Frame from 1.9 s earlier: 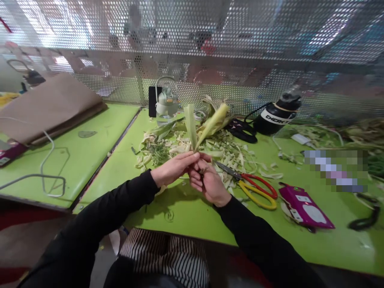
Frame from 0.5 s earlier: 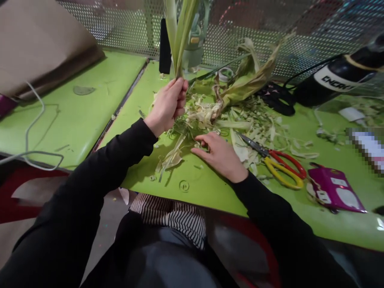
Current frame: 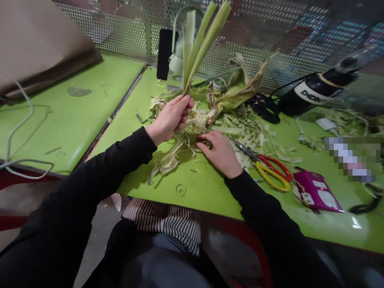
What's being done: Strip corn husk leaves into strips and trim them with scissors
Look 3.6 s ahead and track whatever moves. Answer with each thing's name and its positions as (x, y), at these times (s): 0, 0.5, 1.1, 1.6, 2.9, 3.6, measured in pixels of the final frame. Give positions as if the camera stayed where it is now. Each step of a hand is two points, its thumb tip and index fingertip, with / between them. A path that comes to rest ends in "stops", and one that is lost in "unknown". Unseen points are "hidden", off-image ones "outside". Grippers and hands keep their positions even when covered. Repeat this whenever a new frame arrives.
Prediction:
bunch of pale green corn husk leaves: (193, 62) (217, 104) (185, 76) (183, 59) (227, 102) (226, 117)
left hand: (192, 95)/(191, 107) (199, 123)/(201, 133) (178, 98)/(179, 106) (176, 77)/(179, 91) (211, 124)/(218, 133) (209, 136)/(208, 146)
right hand: (200, 141)/(201, 141) (227, 125)/(230, 129) (274, 113)/(274, 120) (270, 119)/(266, 119) (217, 145)/(223, 155) (215, 142)/(213, 150)

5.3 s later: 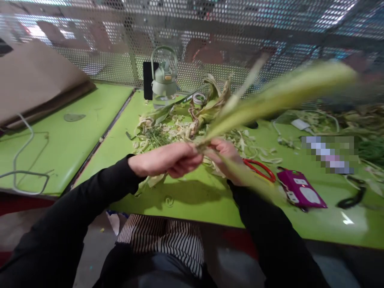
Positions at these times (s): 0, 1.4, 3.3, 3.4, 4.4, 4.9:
bunch of pale green corn husk leaves: (237, 118) (195, 149) (232, 198) (223, 142) (228, 179) (198, 128)
left hand: (193, 157)/(179, 159) (179, 160)/(162, 163) (189, 165)/(182, 172) (184, 150)/(178, 160) (188, 164)/(174, 166) (189, 143)/(185, 149)

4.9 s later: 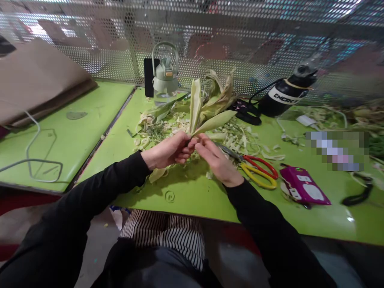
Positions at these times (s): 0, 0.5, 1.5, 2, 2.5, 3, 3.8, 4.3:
bunch of pale green corn husk leaves: (199, 124) (193, 117) (191, 117) (192, 119) (194, 120) (192, 121) (195, 144) (196, 145)
left hand: (190, 140)/(186, 145) (190, 133)/(193, 144) (189, 126)/(192, 130) (193, 131)/(187, 137) (194, 136)/(188, 139) (193, 135)/(186, 138) (195, 141)/(189, 141) (194, 145)/(190, 140)
right hand: (195, 141)/(189, 138) (187, 143)/(188, 142) (196, 139)/(197, 142) (187, 145)/(194, 145) (187, 145)/(193, 146) (194, 142)/(195, 145) (195, 140)/(197, 143) (195, 141)/(194, 141)

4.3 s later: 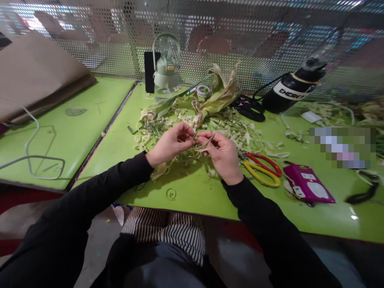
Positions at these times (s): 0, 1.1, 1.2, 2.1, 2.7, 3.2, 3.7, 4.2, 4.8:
bunch of pale green corn husk leaves: (199, 142) (194, 139) (193, 137) (163, 92) (193, 135) (192, 151) (191, 153) (192, 156) (192, 152)
left hand: (196, 143)/(192, 137) (195, 131)/(190, 131) (194, 129)/(189, 129) (150, 84)/(150, 82) (193, 125)/(189, 127) (192, 148)/(188, 147) (191, 153)/(187, 151) (192, 151)/(188, 151) (192, 150)/(185, 147)
right hand: (198, 139)/(197, 138) (209, 130)/(202, 138) (214, 131)/(207, 140) unknown

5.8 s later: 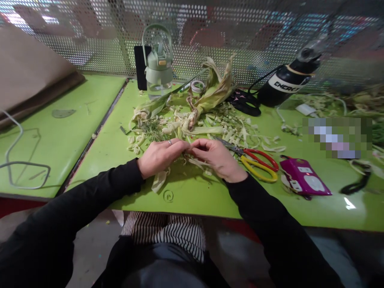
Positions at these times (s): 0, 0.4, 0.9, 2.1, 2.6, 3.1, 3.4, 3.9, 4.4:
bunch of pale green corn husk leaves: (187, 153) (187, 152) (188, 152) (183, 152) (182, 152) (182, 151) (181, 148) (182, 145) (181, 151)
left hand: (179, 150)/(187, 148) (180, 150)/(188, 146) (181, 148)/(188, 145) (180, 146)/(179, 148) (180, 146)/(178, 148) (179, 145)/(178, 148) (179, 138)/(176, 142) (181, 141)/(178, 144) (180, 142)/(176, 142)

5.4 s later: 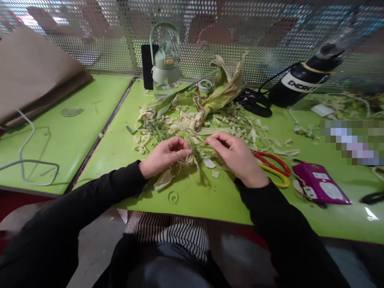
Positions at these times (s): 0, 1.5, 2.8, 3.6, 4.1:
bunch of pale green corn husk leaves: (194, 154) (190, 153) (190, 153) (189, 149) (190, 145)
left hand: (195, 152)/(186, 151) (185, 154)/(186, 155) (188, 154)/(186, 155) (185, 144)/(182, 146) (183, 135)/(178, 147)
right hand: (205, 141)/(203, 144) (190, 155)/(191, 157) (190, 150)/(193, 153) (194, 151)/(192, 157) (201, 145)/(198, 146)

